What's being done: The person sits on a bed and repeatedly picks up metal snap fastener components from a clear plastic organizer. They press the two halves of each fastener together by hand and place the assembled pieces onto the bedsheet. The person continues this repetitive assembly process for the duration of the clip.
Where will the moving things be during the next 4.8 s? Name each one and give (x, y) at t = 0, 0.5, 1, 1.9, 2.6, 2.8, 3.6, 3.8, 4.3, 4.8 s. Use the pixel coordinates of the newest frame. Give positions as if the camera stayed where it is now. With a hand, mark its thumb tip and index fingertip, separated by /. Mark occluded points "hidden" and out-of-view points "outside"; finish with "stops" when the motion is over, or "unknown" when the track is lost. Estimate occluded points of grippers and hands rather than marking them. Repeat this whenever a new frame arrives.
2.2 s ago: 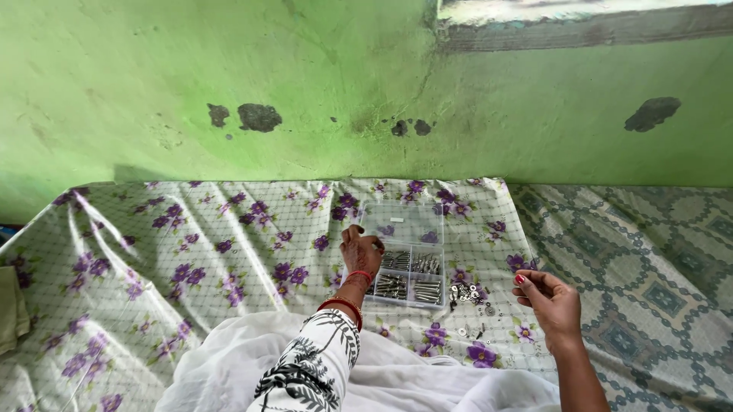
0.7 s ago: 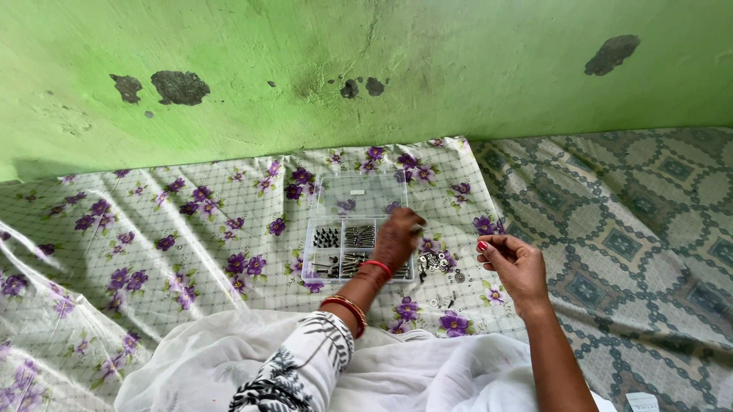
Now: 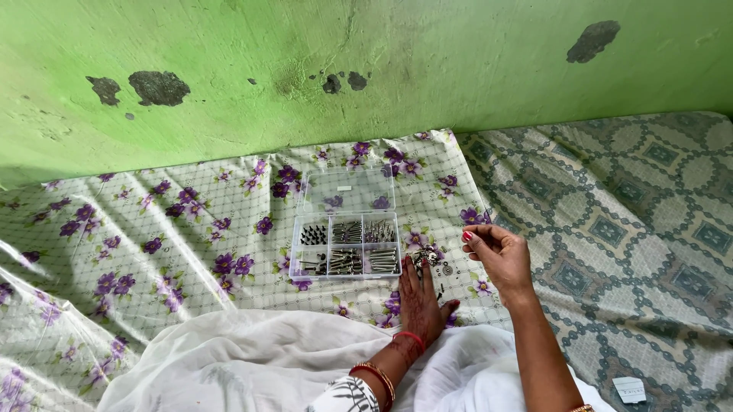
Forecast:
small dark metal screw: (465, 232) (461, 230) (461, 228) (459, 239) (407, 235) (364, 230) (231, 221) (230, 222) (228, 227) (234, 213)
small metal nut: hidden hidden hidden hidden (403, 239) (358, 235) (232, 220) (233, 221) (232, 227) (240, 216)
left hand: (457, 301)/(421, 261) (454, 259)/(432, 225) (434, 277)/(443, 264) (421, 278)/(426, 274) (402, 242)/(406, 225) (360, 232)/(361, 208) (232, 227)/(237, 213) (228, 228)/(232, 211) (242, 235)/(243, 218) (242, 216)/(252, 209)
right hand: (469, 237)/(467, 230) (464, 235)/(461, 227) (465, 234)/(462, 227) (462, 243)/(459, 239) (422, 240)/(412, 234) (379, 228)/(373, 222) (232, 246)/(234, 217) (239, 230)/(239, 212) (232, 235)/(218, 226) (233, 232)/(224, 218)

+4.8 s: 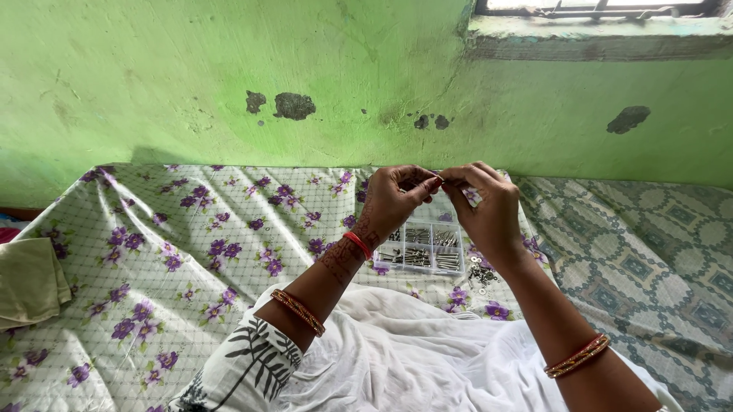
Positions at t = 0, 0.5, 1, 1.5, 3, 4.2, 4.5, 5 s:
small dark metal screw: hidden hidden hidden hidden hidden (489, 261) (495, 252) (499, 229)
left hand: (433, 182)/(435, 180) (428, 184)/(430, 182) (405, 220)/(407, 224) (402, 232)/(404, 232) (483, 240)/(485, 239) (487, 258)/(489, 258) (490, 246)/(492, 244) (495, 226)/(500, 219)
right hand: (446, 184)/(445, 174) (450, 197)/(461, 169) (517, 283)/(530, 263) (524, 267)/(537, 253) (530, 261)/(536, 254) (529, 267)/(530, 263) (523, 276)/(524, 272) (527, 251)/(522, 241)

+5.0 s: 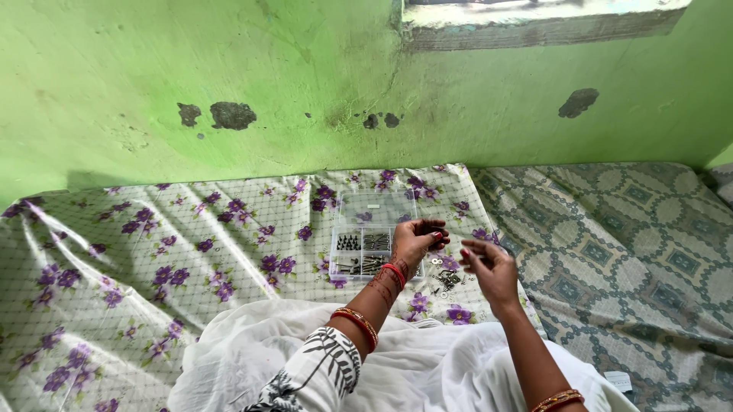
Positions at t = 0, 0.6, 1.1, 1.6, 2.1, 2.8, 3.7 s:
small dark metal screw: (442, 235) (409, 227) (387, 223) (382, 224) (378, 225) (383, 224) (372, 214)
small metal nut: hidden (413, 224) (390, 222) (384, 225) (379, 225) (386, 221) (375, 214)
left hand: (438, 232)/(442, 224) (408, 227)/(416, 186) (384, 226)/(386, 221) (375, 229)/(379, 222) (378, 226)/(376, 218) (379, 230)/(380, 219) (364, 216)/(366, 208)
right hand: (469, 254)/(465, 244) (417, 227)/(416, 224) (399, 227)/(395, 217) (391, 232)/(390, 224) (388, 236)/(385, 221) (396, 219)/(393, 217) (387, 216)/(381, 219)

